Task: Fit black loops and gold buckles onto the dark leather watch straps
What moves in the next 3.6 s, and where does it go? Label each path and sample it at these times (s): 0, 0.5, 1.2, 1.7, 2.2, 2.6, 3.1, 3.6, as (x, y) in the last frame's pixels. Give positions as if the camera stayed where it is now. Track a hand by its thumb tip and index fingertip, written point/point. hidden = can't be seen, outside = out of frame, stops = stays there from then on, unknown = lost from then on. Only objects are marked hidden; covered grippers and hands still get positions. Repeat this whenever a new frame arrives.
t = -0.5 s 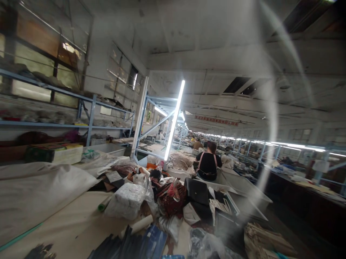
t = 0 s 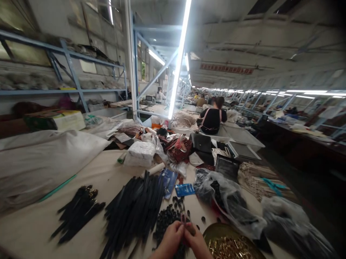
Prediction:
clear plastic bag with red print: (227, 201) (227, 201) (220, 174) (220, 178) (218, 186) (217, 190) (218, 198) (218, 198)
small pile of black loops: (168, 219) (168, 219) (168, 219) (168, 219) (168, 219) (177, 233) (176, 244) (173, 249)
large batch of black loops: (223, 200) (223, 200) (223, 200) (212, 194) (209, 194) stops
small blue packet: (185, 189) (185, 189) (188, 184) (185, 181) stops
right hand: (183, 225)/(184, 226) (203, 233)/(202, 232) (216, 203)/(214, 201) (213, 199)/(218, 191) (229, 197)/(229, 201) (234, 205)/(236, 203) (205, 221)/(203, 214) (192, 223)/(192, 214)

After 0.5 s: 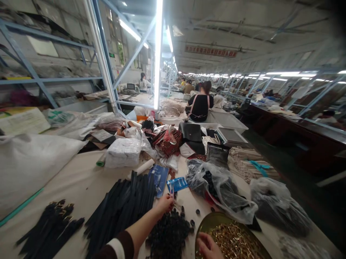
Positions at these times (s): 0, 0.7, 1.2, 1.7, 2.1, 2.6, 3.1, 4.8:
clear plastic bag with red print: (219, 189) (215, 184) (211, 182) (209, 185) (209, 188) (211, 192) (211, 192) (217, 182)
small pile of black loops: (169, 234) (169, 234) (169, 234) (169, 234) (172, 237) (172, 246) (170, 249) (173, 252)
large batch of black loops: (215, 189) (215, 189) (204, 187) (201, 188) (201, 190) (201, 190) (201, 190) (201, 194)
right hand: (198, 237)/(198, 234) (209, 198)/(207, 196) (206, 195)/(210, 185) (222, 189)/(222, 192) (228, 199)/(229, 195) (199, 220)/(197, 211) (187, 224)/(185, 214) (203, 178)/(208, 177)

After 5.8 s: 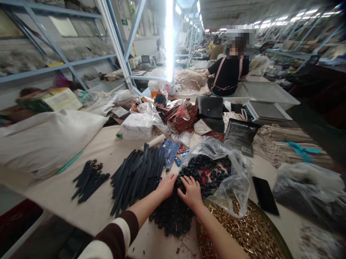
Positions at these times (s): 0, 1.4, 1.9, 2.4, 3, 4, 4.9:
large batch of black loops: (201, 176) (210, 173) stops
left hand: (173, 184)/(178, 175) (157, 238)/(152, 221) (155, 253)/(152, 234) (113, 236)/(112, 227) (116, 243)/(120, 231) (156, 246)/(159, 231) outside/(164, 250)
right hand: (181, 189)/(182, 178) outside/(164, 255) outside unknown

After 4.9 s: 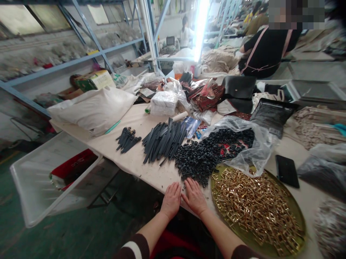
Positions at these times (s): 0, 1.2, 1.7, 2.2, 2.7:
left hand: (180, 196)/(181, 186) (169, 190)/(167, 181) (196, 212)/(198, 202) (193, 215)/(193, 201) (216, 224)/(220, 220)
right hand: (184, 194)/(185, 182) (179, 201)/(175, 190) (195, 216)/(190, 216) (214, 227)/(212, 228) unknown

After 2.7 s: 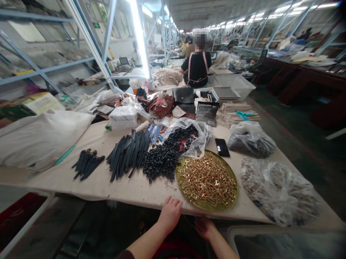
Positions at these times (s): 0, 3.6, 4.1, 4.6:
clear plastic bag with red print: (192, 137) hidden (179, 129) (181, 134)
large batch of black loops: (181, 138) (181, 138) (172, 139) (176, 141)

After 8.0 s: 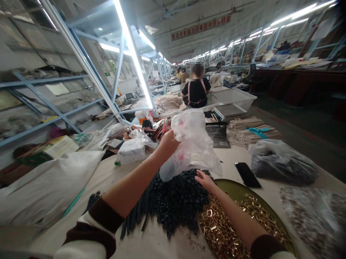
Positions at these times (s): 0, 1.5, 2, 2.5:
clear plastic bag with red print: (189, 144) (138, 150) (124, 160) (121, 168)
left hand: (188, 137)/(187, 134) (111, 140)/(111, 141) (92, 151)/(94, 158) (87, 161)/(90, 158)
right hand: (195, 176)/(195, 171) (175, 185)/(172, 181) (176, 186)/(170, 189) (178, 186)/(176, 187)

